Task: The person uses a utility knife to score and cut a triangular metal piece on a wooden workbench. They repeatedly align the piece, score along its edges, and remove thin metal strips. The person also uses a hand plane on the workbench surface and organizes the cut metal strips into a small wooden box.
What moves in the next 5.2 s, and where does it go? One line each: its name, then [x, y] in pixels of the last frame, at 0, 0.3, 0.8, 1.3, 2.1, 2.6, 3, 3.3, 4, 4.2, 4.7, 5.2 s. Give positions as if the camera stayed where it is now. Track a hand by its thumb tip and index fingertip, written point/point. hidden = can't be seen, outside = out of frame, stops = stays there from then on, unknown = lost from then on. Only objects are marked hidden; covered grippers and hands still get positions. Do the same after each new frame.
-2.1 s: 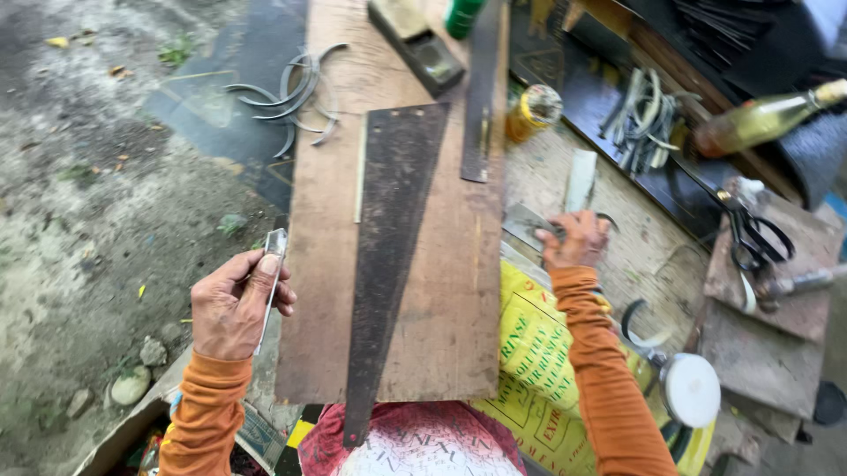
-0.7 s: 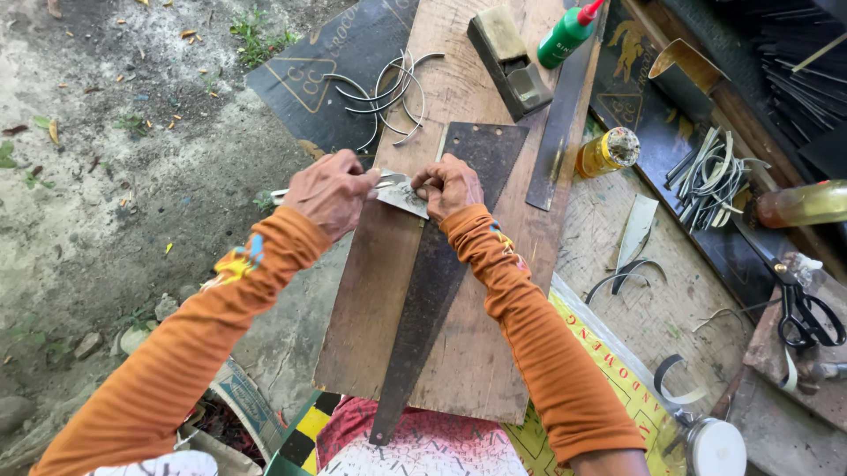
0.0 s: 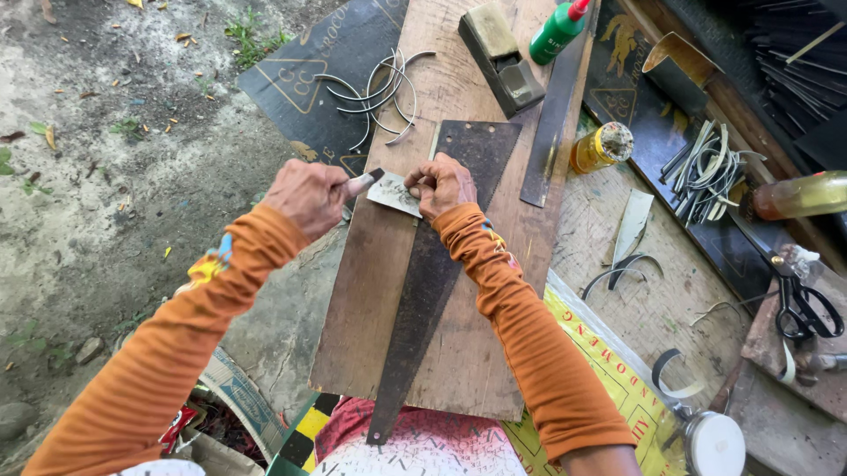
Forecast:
utility knife: [352, 186] [367, 198] [352, 198] [329, 216] [391, 343] [395, 341] [396, 341] [397, 342] [372, 297] [358, 233] [346, 189] [419, 149]
small gray sandpaper square: [396, 193] [399, 192] [396, 191] [457, 175] [570, 233] stops
left hand: [348, 178]/[340, 192] [369, 191]/[356, 198] [344, 210]/[361, 188] [338, 216]/[339, 204] [415, 381]/[388, 315] [412, 386]/[388, 312] [408, 384]/[386, 313] [407, 384]/[387, 311] [370, 312]/[373, 279] [355, 250]/[353, 231] [344, 202]/[354, 205] [418, 149]/[424, 148]
right hand: [419, 192]/[410, 187] [421, 191]/[412, 184] [420, 190]/[408, 184] [484, 183]/[491, 173] [435, 193]/[436, 147] [411, 217]/[436, 146] [410, 217]/[436, 147] [410, 217]/[435, 146] [424, 229]/[435, 145] [422, 227]/[433, 142] [420, 230]/[433, 142] [424, 236]/[435, 141]

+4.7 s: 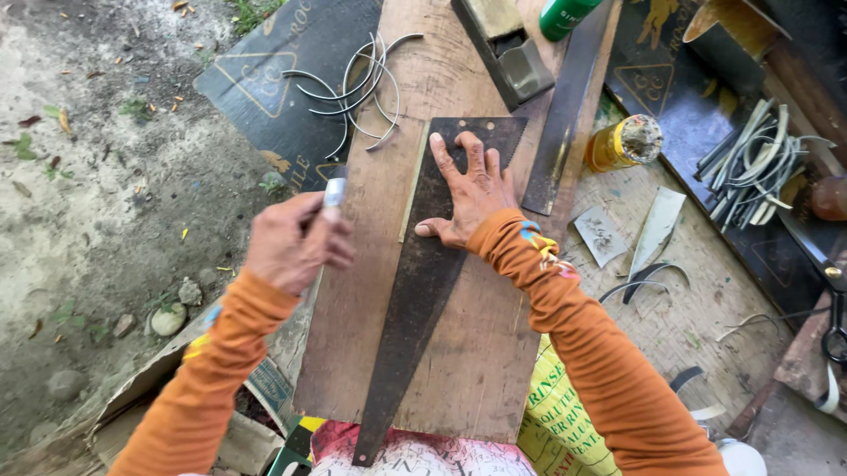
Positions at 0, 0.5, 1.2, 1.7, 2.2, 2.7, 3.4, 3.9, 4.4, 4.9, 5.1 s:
utility knife: [332, 198] [417, 144] [419, 146] [418, 144] [419, 148] [409, 186] [402, 240] [393, 262] [414, 162] [417, 144] [419, 143]
left hand: [330, 214]/[343, 215] [416, 144]/[424, 143] [416, 145]/[419, 150] [415, 145]/[416, 149] [420, 149]/[418, 153] [406, 194]/[409, 195] [394, 261]/[393, 243] [387, 292]/[387, 259] [412, 164]/[417, 159] [412, 140]/[409, 155] [417, 146]/[414, 151]

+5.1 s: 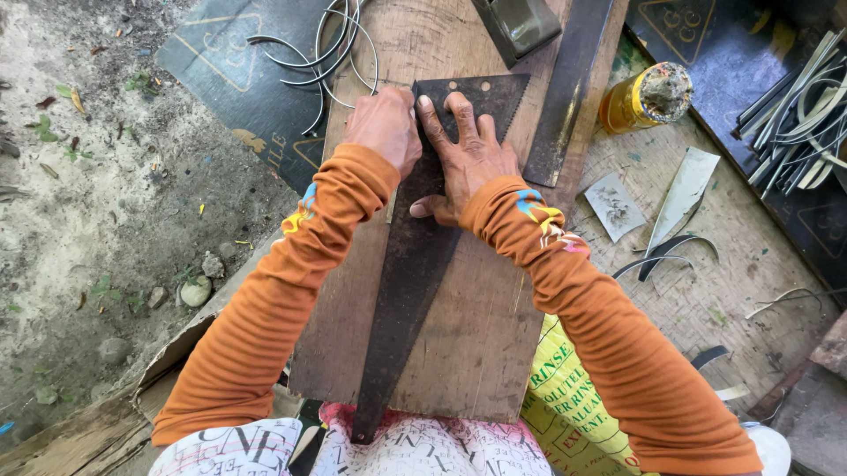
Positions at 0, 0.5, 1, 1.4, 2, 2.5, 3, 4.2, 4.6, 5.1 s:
utility knife: [412, 106] [412, 105] [411, 106] [399, 159] [392, 225] [378, 243] [406, 107] [409, 123] [403, 177] [390, 235]
left hand: [409, 110]/[406, 115] [408, 109]/[408, 113] [411, 121]/[410, 111] [394, 177]/[395, 179] [384, 256]/[384, 227] [366, 249]/[377, 231] [396, 109]/[404, 118] [405, 151]/[405, 134] [398, 201]/[397, 179] [378, 271]/[382, 233]

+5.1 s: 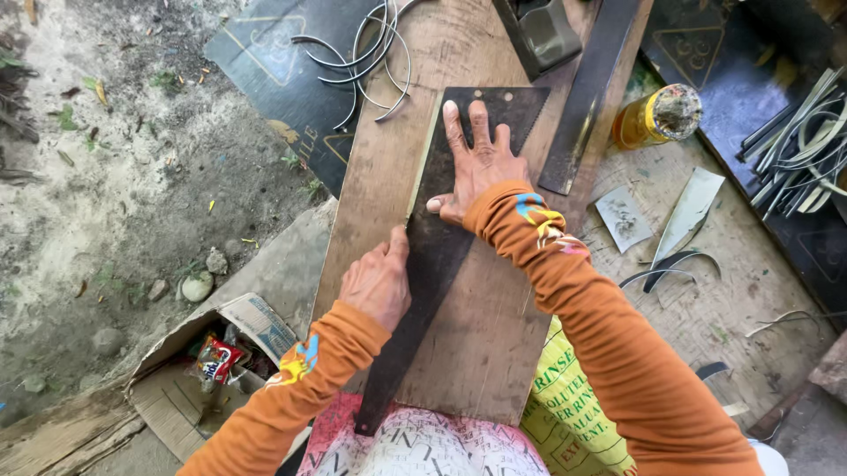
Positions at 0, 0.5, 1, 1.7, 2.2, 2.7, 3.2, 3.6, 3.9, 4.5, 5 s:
utility knife: [405, 229] [426, 118] [434, 103] [437, 106] [428, 124] [410, 208] [401, 222] [399, 216] [406, 208] [413, 199] [415, 206]
left hand: [392, 263]/[397, 226] [422, 127]/[431, 111] [429, 106]/[433, 112] [438, 128]/[435, 123] [423, 159]/[421, 143] [397, 239]/[401, 215] [417, 221]/[405, 227] [402, 225]/[408, 206] [406, 219]/[416, 209] [410, 211]/[409, 214] [410, 227]/[408, 227]
right hand: [433, 208]/[451, 96] [435, 209]/[447, 96] [439, 210]/[447, 93] [440, 210]/[450, 97] [441, 212]/[446, 98] [433, 206]/[449, 94] [439, 205]/[452, 96] [438, 207]/[438, 106] [435, 200]/[437, 105] [437, 199]/[435, 106] [431, 178]/[446, 111]

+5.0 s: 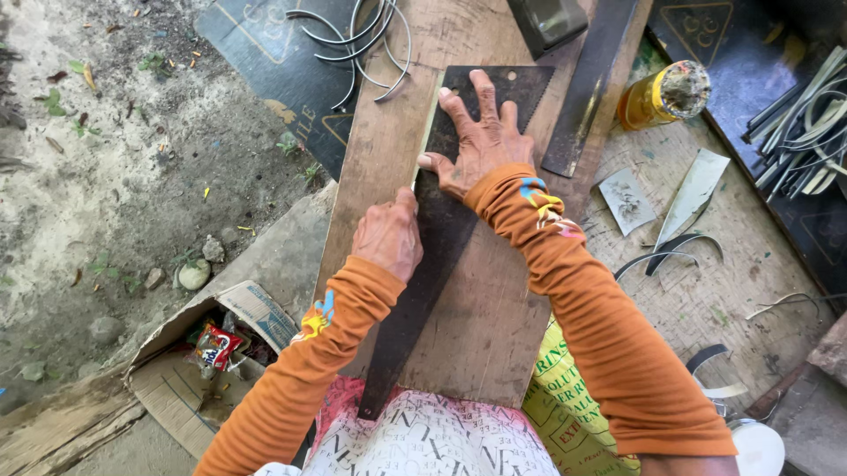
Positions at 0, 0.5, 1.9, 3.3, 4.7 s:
utility knife: [412, 193] [379, 210] [431, 89] [431, 97] hidden
left hand: [407, 214]/[404, 214] [398, 214]/[387, 204] [430, 94]/[427, 103] [432, 103]/[429, 106] [440, 105]/[429, 104]
right hand: [427, 164]/[442, 96] [432, 177]/[437, 90] [438, 181]/[455, 71] [439, 182]/[453, 73] [439, 180]/[448, 79]

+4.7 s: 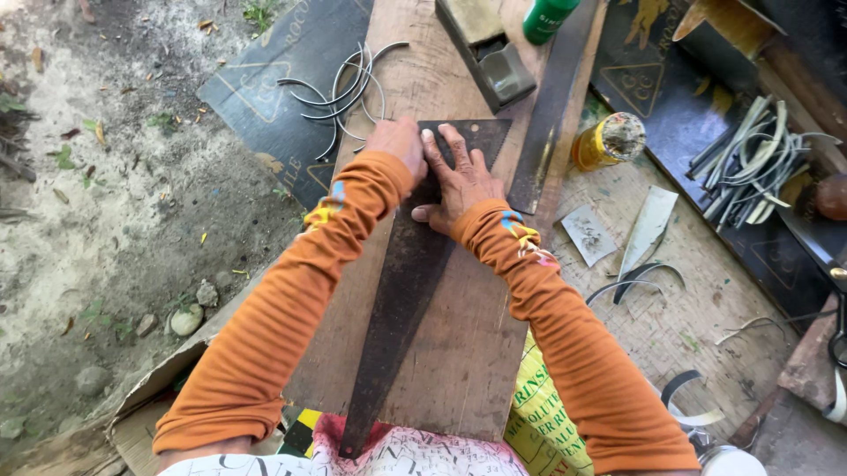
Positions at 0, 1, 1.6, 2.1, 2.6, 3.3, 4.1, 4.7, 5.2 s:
utility knife: hidden [351, 246] [356, 264] [373, 292] [357, 302] [261, 333] [346, 269] [328, 263] [332, 273]
dark triangular saw blade: [417, 254] [417, 254] [417, 254] [448, 267] [410, 255] [346, 229] [417, 232] [405, 227] [402, 234]
thin pale strip: hidden [409, 153] [418, 60] stops
thin pale strip: hidden hidden hidden outside outside [374, 329] outside hidden hidden
curved brown and black sheet: [724, 36] [724, 36] [724, 36] [724, 36] [724, 36] [724, 36] [724, 36] [724, 36] [768, 43]
left hand: [421, 152]/[412, 151] [365, 251]/[365, 244] [369, 267]/[370, 269] [387, 299]/[399, 294] [377, 310]/[368, 283] [294, 342]/[286, 313] [364, 278]/[359, 259] [349, 271]/[341, 260] [355, 271]/[343, 265]
right hand: [421, 220]/[427, 131] [423, 183]/[410, 170] [469, 280]/[498, 237] [464, 305]/[481, 272] [447, 302]/[446, 283] [469, 204]/[488, 186] [706, 339]/[716, 336] [745, 107]/[796, 57] [749, 88]/[760, 77]

